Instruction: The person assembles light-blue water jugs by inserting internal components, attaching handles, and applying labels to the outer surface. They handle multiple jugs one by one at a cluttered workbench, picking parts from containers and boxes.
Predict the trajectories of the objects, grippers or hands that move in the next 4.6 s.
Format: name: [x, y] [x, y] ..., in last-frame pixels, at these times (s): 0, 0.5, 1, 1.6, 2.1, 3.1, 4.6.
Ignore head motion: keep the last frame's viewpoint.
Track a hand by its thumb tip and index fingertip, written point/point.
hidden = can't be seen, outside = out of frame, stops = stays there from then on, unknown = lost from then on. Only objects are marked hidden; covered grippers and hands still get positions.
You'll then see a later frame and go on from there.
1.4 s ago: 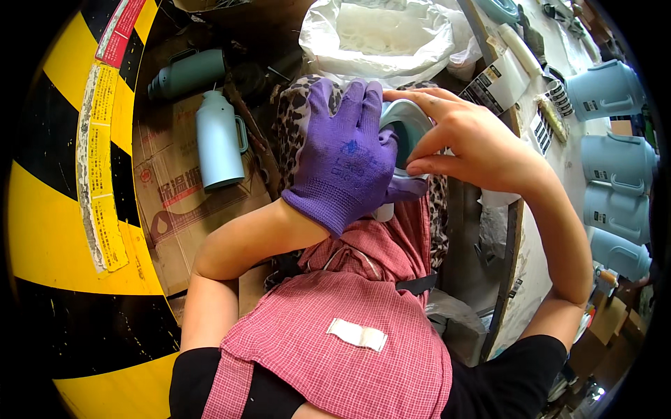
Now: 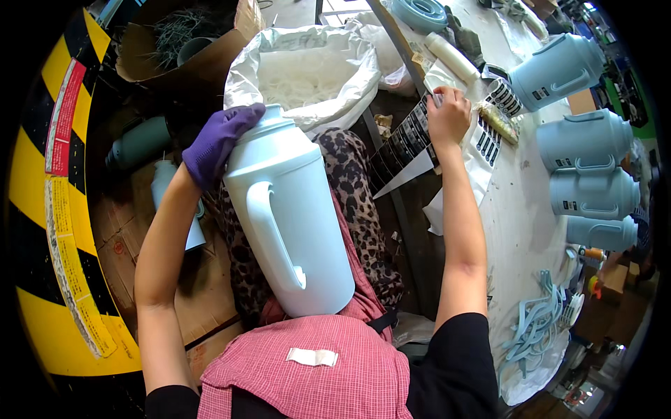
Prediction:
light-blue jug: [288, 215] [295, 202] [297, 224] [305, 220] [291, 207] [302, 225] [309, 234]
rectangular barcode sticker: [436, 101] [432, 106] [348, 285] [321, 270] [307, 275] hidden hidden
left hand: [259, 103]/[269, 118] [258, 92]/[258, 80] [322, 309]/[296, 272] [315, 289]/[321, 281] [229, 117]/[240, 95] [252, 117]/[254, 98] [294, 185]/[275, 143]
right hand: [431, 96]/[438, 92] [429, 103]/[431, 102] [356, 276]/[358, 253] [340, 273]/[347, 246] [493, 141]/[495, 133] [469, 167]/[473, 165] [331, 191]/[343, 152]

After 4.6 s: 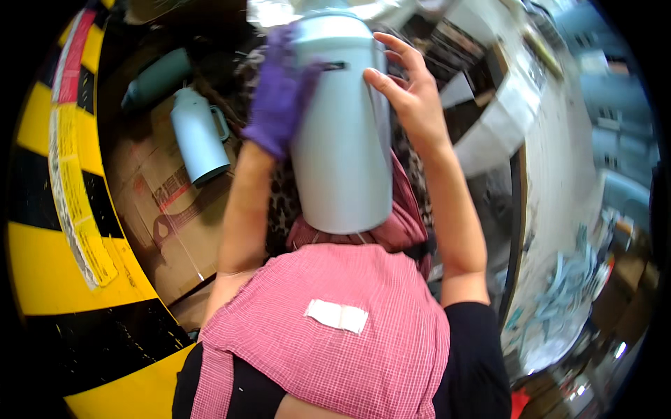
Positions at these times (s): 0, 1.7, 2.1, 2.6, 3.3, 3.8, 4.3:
light-blue jug: [341, 126] [437, 178] [542, 265] [356, 173] [287, 154] [342, 235] [370, 287]
narrow black brand sticker: [329, 66] [291, 155] [314, 206] hidden hidden hidden hidden
round light-blue base cap: hidden [564, 260] [549, 226] [459, 232] hidden hidden hidden
light-blue arched carry handle: hidden hidden hidden hidden [572, 236] [607, 188] outside
left hand: [323, 72]/[301, 31] [294, 114]/[305, 95] [277, 138]/[267, 103] [151, 180]/[44, 112] [85, 148]/[105, 57] [225, 339]/[103, 223] [325, 288]/[243, 239]
right hand: [366, 76]/[377, 40] [503, 328]/[552, 291] [521, 258]/[536, 233] [522, 245]/[519, 227] [545, 274]/[553, 269] [561, 189]/[579, 196] [473, 138]/[439, 112]

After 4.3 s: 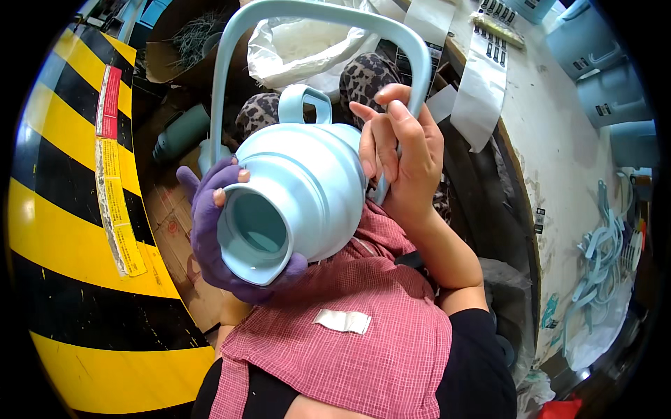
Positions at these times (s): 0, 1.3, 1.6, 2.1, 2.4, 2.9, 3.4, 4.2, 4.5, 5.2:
light-blue jug: [294, 194] [343, 222] [366, 181] [582, 103] [629, 158] [636, 156] stops
light-blue jug: [221, 181] [221, 181] [221, 181] [221, 181] [221, 181] [221, 181] [218, 178] [204, 141] [169, 138] [166, 4]
light-blue arched carry handle: [325, 16] [353, 58] outside [560, 141] [627, 130] hidden hidden hidden hidden hidden
light-blue plastic sprue: hidden hidden hidden hidden hidden hidden hidden [227, 65] [194, 156] hidden
left hand: [305, 253]/[223, 174] [275, 209]/[271, 125] [250, 118]/[225, 48] [311, 142]/[310, 128] [337, 178]/[332, 179] [206, 172]/[206, 158] [239, 207]/[247, 201] [196, 195]/[205, 179] [172, 160]/[146, 110] [164, 27]/[127, 4]
right hand: [400, 104]/[369, 95] [447, 149]/[424, 145] [413, 52]/[390, 47] [573, 145]/[581, 135] [613, 178]/[623, 189] [388, 134]/[388, 118] [408, 97]/[407, 91] [192, 134]/[162, 71] [210, 149]/[179, 124] [204, 15]/outside

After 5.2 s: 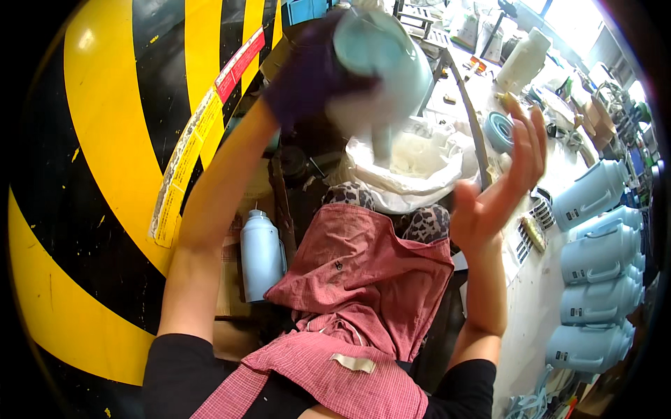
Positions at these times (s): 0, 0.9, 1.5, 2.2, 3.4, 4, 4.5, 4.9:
light-blue jug: [383, 73] [307, 228] [389, 201] [389, 242] [400, 238] [403, 249] [366, 250] [381, 240]
white sealing ring: hidden hidden [422, 186] [395, 234] [415, 230] [403, 244] hidden hidden
roll of barcode stickers: [483, 211] [483, 211] [483, 211] [483, 211] [483, 211] [483, 211] [475, 200] [478, 203]
left hand: [375, 99]/[363, 33] [238, 193]/[214, 169] [384, 218]/[402, 186] [392, 256]/[376, 236] [398, 257]/[396, 232] [387, 276]/[391, 248] [378, 175]/[376, 176] [475, 200]/[461, 192]
right hand: [447, 178]/[473, 127] [399, 164]/[398, 164] [439, 184]/[426, 160] [405, 240]/[401, 225] [423, 252]/[427, 252] [406, 265]/[406, 261] [510, 177]/[513, 169] [502, 179]/[503, 164]

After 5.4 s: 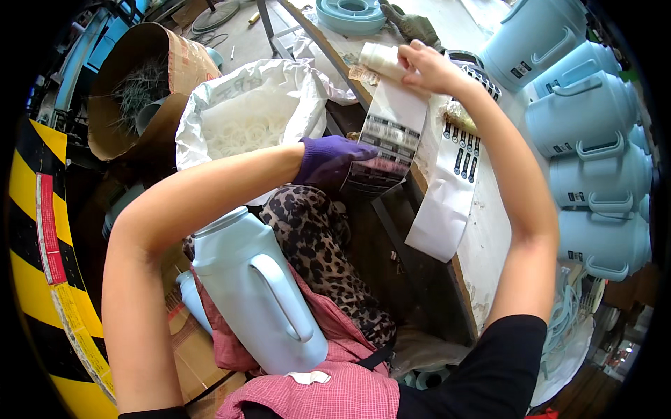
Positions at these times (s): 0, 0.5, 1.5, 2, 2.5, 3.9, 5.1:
light-blue jug: [257, 293] [257, 293] [257, 293] [257, 293] [263, 284] [264, 278] [247, 309]
roll of barcode stickers: [390, 126] [397, 113] [403, 116] [401, 125] [386, 131] stops
rectangular barcode sticker: hidden hidden hidden [437, 121] [316, 351] [314, 337] hidden
left hand: [374, 163]/[382, 162] [263, 157]/[266, 140] [168, 236]/[177, 216] [201, 298]/[202, 281] [291, 345]/[271, 326] [190, 197]/[195, 184] [237, 293]/[233, 285]
right hand: [406, 80]/[407, 64] [428, 93]/[432, 85] [433, 101]/[442, 89] [432, 112]/[435, 107] [324, 345]/[318, 327] [461, 145]/[466, 131] [261, 292]/[266, 283]

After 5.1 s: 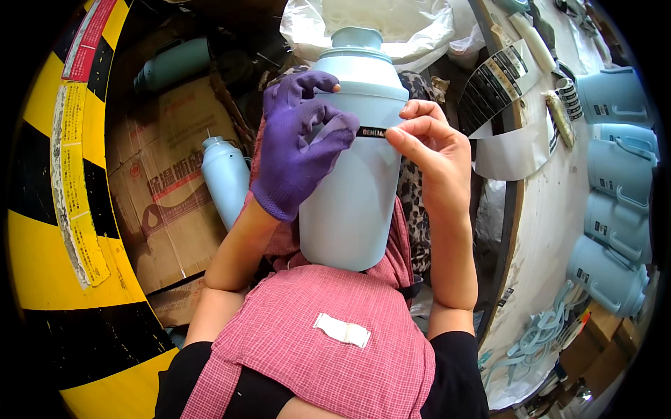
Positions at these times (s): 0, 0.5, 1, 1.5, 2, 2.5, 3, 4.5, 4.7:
light-blue jug: [351, 157] [350, 150] [343, 157] [339, 173] [303, 136] [303, 164] [377, 148] [425, 352] [343, 291]
narrow black brand sticker: [369, 132] [363, 119] [350, 117] [316, 117] [283, 78] [272, 101] [258, 131] hidden hidden
round light-blue base cap: hidden hidden hidden hidden [453, 382] [422, 374] [448, 352] [462, 324] [399, 325]
left hand: [352, 132]/[348, 124] [343, 110]/[331, 110] [323, 109]/[302, 62] [272, 207]/[279, 180] [298, 26]/[318, 11] [278, 35]/[303, 29] [279, 81]/[292, 52] unknown
right hand: [389, 138]/[392, 134] [378, 119]/[385, 120] [388, 125]/[398, 88] [392, 157]/[397, 154] [459, 303]/[454, 302] [427, 381]/[432, 392] [453, 357]/[461, 348] [498, 274]/[484, 255] [501, 358]/[511, 355]

